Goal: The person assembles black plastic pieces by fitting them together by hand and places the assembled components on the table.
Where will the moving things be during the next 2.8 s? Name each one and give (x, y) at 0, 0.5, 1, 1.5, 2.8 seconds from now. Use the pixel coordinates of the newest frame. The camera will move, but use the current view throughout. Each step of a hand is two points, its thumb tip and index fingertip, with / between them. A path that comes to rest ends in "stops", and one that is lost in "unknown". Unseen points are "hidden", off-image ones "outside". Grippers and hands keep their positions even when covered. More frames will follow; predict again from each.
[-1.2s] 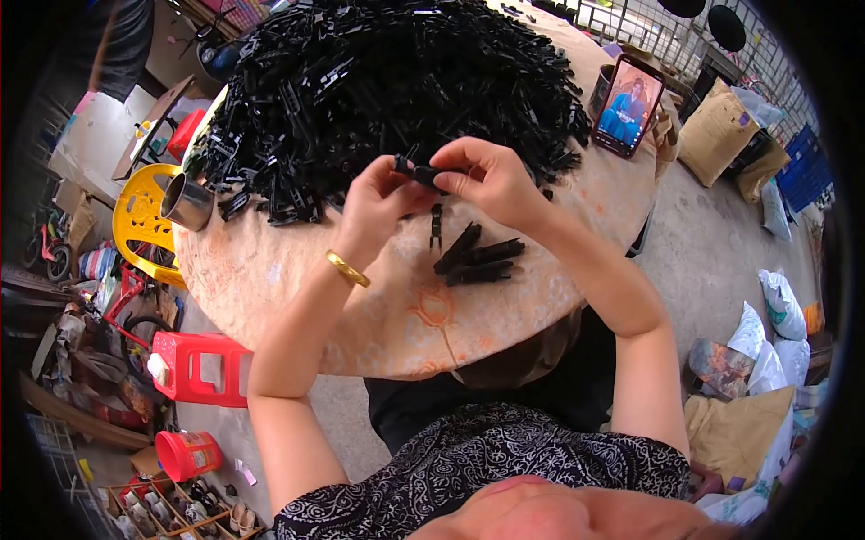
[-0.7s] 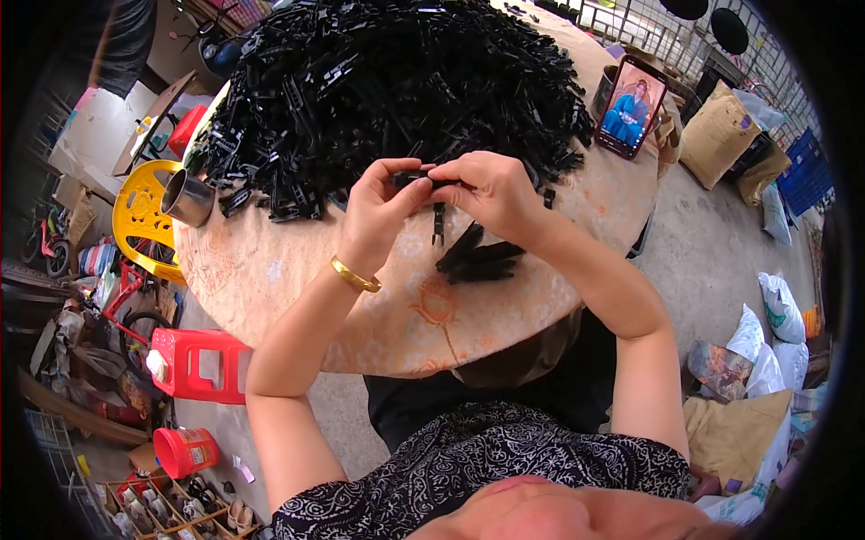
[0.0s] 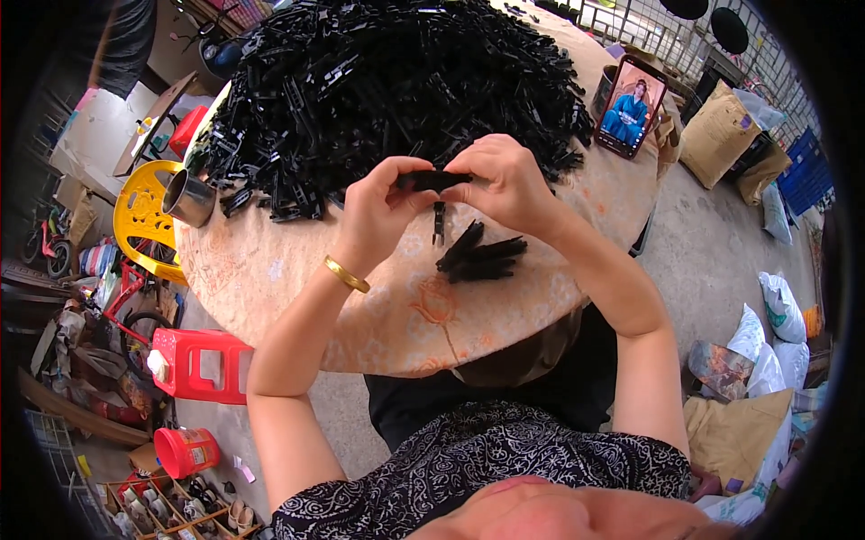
black plastic clip assembly: (432, 180) (471, 320) stops
black plastic clip piece: (439, 223) (435, 195) (431, 168) (428, 174) (445, 221)
left hand: (428, 192)/(422, 168) (444, 222)/(439, 222) (414, 178)/(408, 163) (408, 164)/(427, 164) (444, 231)/(443, 209)
right hand: (450, 196)/(453, 169) (450, 223)/(434, 218) (452, 177)/(444, 153) (450, 171)/(443, 160) (459, 158)/(452, 150)

